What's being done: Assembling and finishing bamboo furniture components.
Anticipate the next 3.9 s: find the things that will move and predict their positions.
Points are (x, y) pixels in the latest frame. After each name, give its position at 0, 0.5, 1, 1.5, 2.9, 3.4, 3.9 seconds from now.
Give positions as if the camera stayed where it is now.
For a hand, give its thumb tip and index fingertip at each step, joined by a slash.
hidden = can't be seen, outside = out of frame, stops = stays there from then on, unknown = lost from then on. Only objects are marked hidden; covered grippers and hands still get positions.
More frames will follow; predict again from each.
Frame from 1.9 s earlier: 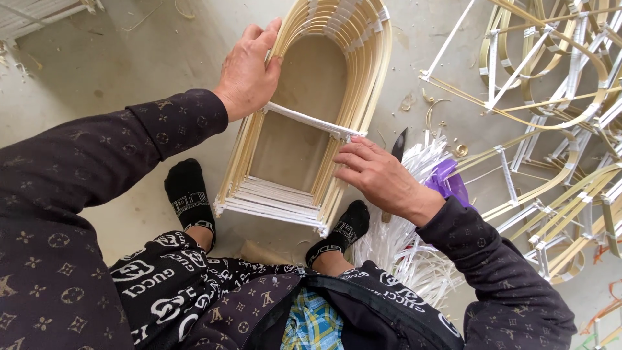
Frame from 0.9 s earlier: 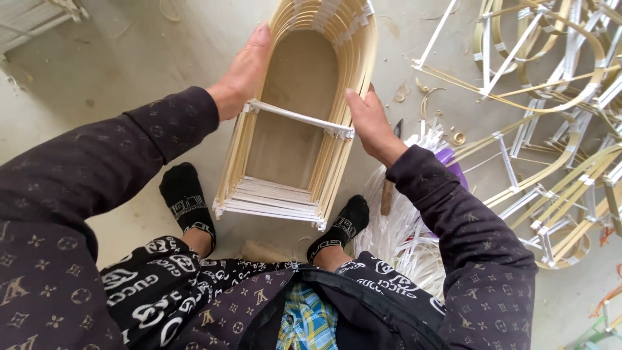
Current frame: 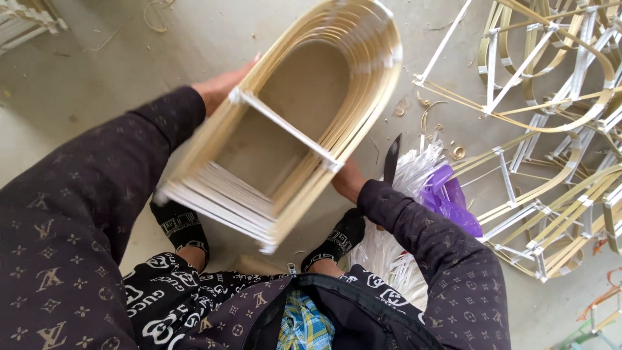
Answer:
stack of U-shaped bamboo frames: (287, 126) (259, 126) (243, 122) (187, 107) (209, 76) (220, 80) (215, 81)
left hand: (253, 59)/(261, 74) (136, 35)/(149, 40) (164, 183)/(172, 181) (180, 222)/(185, 218) (136, 207)/(133, 193) (127, 141)/(122, 127) (108, 80)/(102, 67)
right hand: (328, 154)/(324, 153) (369, 126)/(363, 115) (363, 88)/(358, 81) (336, 149)/(336, 139) (344, 148)/(344, 142) (355, 157)/(364, 148) (365, 157)/(372, 149)

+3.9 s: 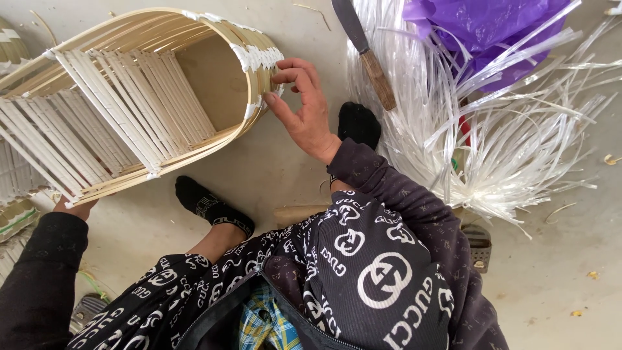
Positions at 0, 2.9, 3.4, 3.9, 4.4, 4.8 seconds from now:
stack of U-shaped bamboo frames: (131, 107) (240, 107) (234, 91) stops
white plastic tying strip: hidden hidden outside (81, 97) (207, 92) (212, 96)
left hand: (83, 153)/(85, 143) (185, 146)/(192, 140) (27, 191)/(14, 161) unknown

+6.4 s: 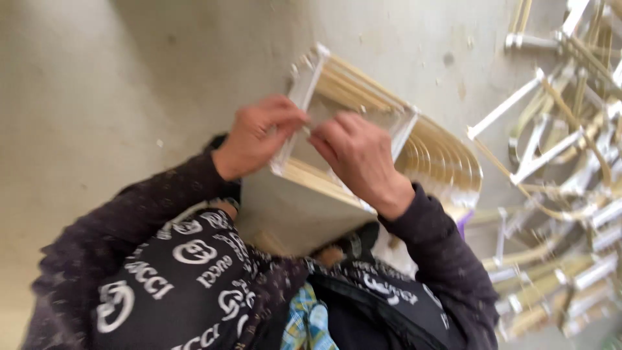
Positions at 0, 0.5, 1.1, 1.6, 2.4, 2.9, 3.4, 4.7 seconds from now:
white plastic tying strip: (307, 129) (318, 132) (322, 145) (327, 131) (312, 125) (308, 124) (314, 116) (323, 120)
left hand: (298, 127)/(307, 120) (317, 142)/(317, 138) (318, 142)/(326, 137) (314, 144)/(329, 138) (278, 94)/(282, 111) (271, 92)/(274, 106) (289, 89)/(292, 103) (308, 116)/(309, 113)
right hand: (312, 142)/(321, 137) (321, 134)/(317, 117) (325, 145)/(321, 124) (339, 125)/(327, 129) (353, 111)/(353, 125) (354, 112)/(353, 126) (355, 110)/(348, 119) (321, 120)/(320, 112)

